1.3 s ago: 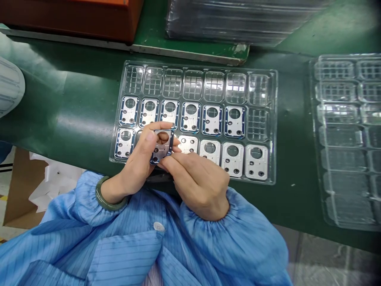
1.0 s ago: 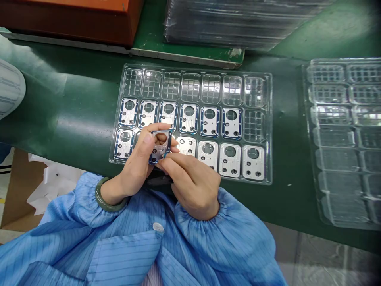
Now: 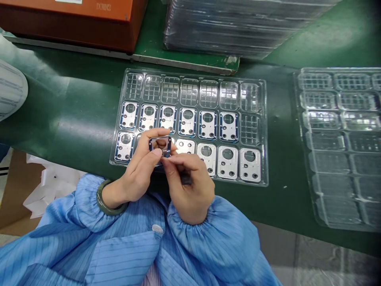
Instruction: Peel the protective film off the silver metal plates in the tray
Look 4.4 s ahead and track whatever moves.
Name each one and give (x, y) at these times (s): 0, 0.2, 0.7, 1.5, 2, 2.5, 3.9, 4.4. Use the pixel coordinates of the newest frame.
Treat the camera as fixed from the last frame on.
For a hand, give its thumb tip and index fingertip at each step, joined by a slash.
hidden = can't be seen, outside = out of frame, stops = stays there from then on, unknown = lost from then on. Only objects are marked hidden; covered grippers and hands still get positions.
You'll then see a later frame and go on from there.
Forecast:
black tweezers: (185, 172) (192, 171) (201, 168) (213, 207) (213, 186) (245, 176) (225, 169) (226, 170)
blue protective film strip: (169, 146) (169, 148) (168, 153) (169, 154) (165, 152) (164, 151) (168, 155) (168, 154)
right hand: (167, 161)/(166, 159) (167, 161)/(170, 159) (172, 161)/(176, 161) (185, 171)/(188, 171) (186, 165)/(188, 161) (254, 166)/(213, 160) (191, 162)/(202, 160) (189, 161)/(200, 161)

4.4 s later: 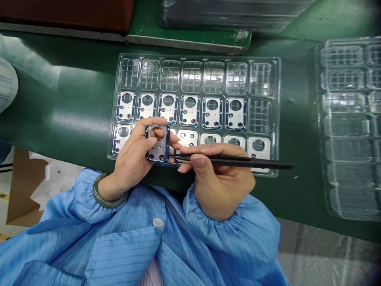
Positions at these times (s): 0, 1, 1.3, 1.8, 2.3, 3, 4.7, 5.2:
silver metal plate with holes: (158, 144) (158, 145) (159, 146) (160, 146) (159, 146) (158, 144) (166, 150) (159, 148)
black tweezers: (233, 161) (227, 206) (242, 186) (235, 178) (234, 181) (247, 180) hidden (209, 203)
blue protective film strip: (168, 146) (167, 147) (168, 148) (169, 148) (168, 148) (167, 146) (214, 148) (160, 170)
black adhesive gasket strip: hidden hidden hidden hidden hidden hidden (174, 149) (166, 147)
left hand: (157, 135)/(164, 122) (157, 136)/(163, 123) (158, 136)/(165, 124) (158, 137)/(167, 124) (160, 141)/(165, 123) (159, 137)/(164, 122) (157, 126)/(175, 125) (157, 122)/(169, 129)
right hand: (191, 152)/(203, 151) (172, 178)/(183, 181) (190, 170)/(208, 165) (183, 162)/(198, 159) (183, 165)/(197, 164) (197, 163)/(205, 163) unknown

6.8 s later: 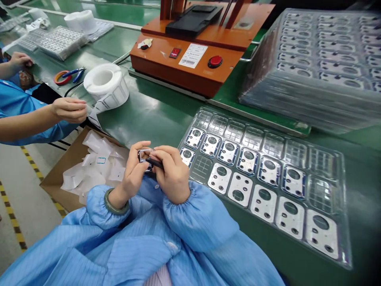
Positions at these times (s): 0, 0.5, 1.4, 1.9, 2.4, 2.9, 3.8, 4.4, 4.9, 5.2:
silver metal plate with holes: (146, 157) (129, 147) (144, 154) (146, 155) (144, 157) (140, 153) (155, 161) (144, 155) (138, 152) (146, 155)
black tweezers: (155, 163) (145, 190) (162, 168) (163, 171) (158, 170) (182, 182) (155, 176) (164, 197) (185, 178) (160, 174)
black adhesive gasket strip: (147, 163) (139, 162) (148, 165) (149, 166) (147, 168) (145, 163) (149, 168) (151, 172) (146, 164) (149, 167)
left hand: (148, 161)/(146, 143) (112, 135)/(126, 133) (120, 143)/(144, 137) (122, 148)/(143, 139) (122, 149)/(144, 141) (116, 147)/(141, 138) (136, 169)/(157, 140) (133, 140)/(145, 137) (130, 140)/(140, 136) (134, 145)/(148, 138)
right hand: (157, 157)/(150, 154) (150, 182)/(143, 185) (155, 167)/(153, 163) (157, 168)/(155, 165) (155, 169)/(153, 169) (159, 176)/(158, 177) (148, 170)/(151, 173) (155, 183)/(156, 186) (166, 170)/(164, 170) (152, 172)/(151, 168)

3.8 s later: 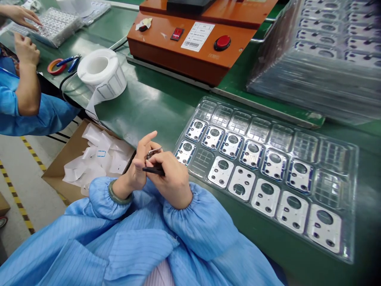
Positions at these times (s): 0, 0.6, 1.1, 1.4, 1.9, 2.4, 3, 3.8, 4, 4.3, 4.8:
silver metal plate with holes: (154, 154) (142, 148) (136, 145) (143, 148) (146, 151) (139, 145) (149, 149) (144, 146) (139, 144) (149, 165) (107, 149)
black tweezers: (153, 170) (162, 191) (185, 172) (159, 168) (154, 172) (191, 176) (158, 169) (170, 169) (188, 160) (188, 159) (192, 162)
black adhesive gasket strip: (147, 161) (150, 165) (144, 157) (147, 161) (146, 166) (169, 163) (150, 162) (153, 162) (162, 159) (161, 162) hidden
left hand: (133, 163)/(155, 133) (131, 132)/(144, 129) (128, 132)/(138, 128) (131, 138)/(146, 130) (136, 138)/(149, 134) (130, 131)/(142, 129) (138, 139)/(151, 135) (132, 133)/(143, 131) (134, 134)/(144, 132) (161, 167)/(164, 160) (114, 146)/(114, 149)
right hand: (146, 163)/(149, 166) (153, 176)/(154, 180) (165, 164)/(163, 164) (150, 165)/(149, 162) (153, 169)/(146, 170) (171, 168)/(171, 168) (155, 166)/(151, 165) (156, 169)/(158, 159) (165, 161)/(170, 151) (164, 160)/(167, 152) (172, 161)/(168, 154)

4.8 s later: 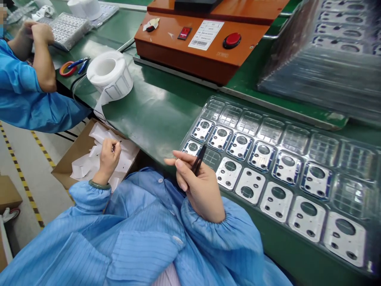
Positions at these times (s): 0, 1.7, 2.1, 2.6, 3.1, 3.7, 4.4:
black tweezers: (198, 162) (188, 166) (189, 167) stops
right hand: (177, 160)/(173, 153) (168, 164)/(165, 161) (169, 165)/(166, 161) stops

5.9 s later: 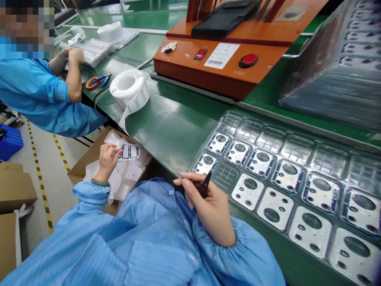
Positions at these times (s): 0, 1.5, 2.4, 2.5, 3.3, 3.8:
black tweezers: (204, 184) (281, 216) (345, 240) (337, 235) (263, 201) (243, 198)
blue-backed adhesive frame: (129, 152) (232, 177) (296, 195) (291, 193) (240, 177) (229, 176)
left hand: (121, 150)/(118, 152) (223, 170)/(213, 169) (254, 172)/(253, 171) (254, 170)/(257, 172) (229, 179)/(224, 179) (217, 182)/(213, 182)
right hand: (184, 179)/(180, 175) (241, 197)/(247, 187) (298, 210)/(287, 213) (295, 208)/(283, 212) (250, 192)/(246, 202) (237, 193)/(232, 198)

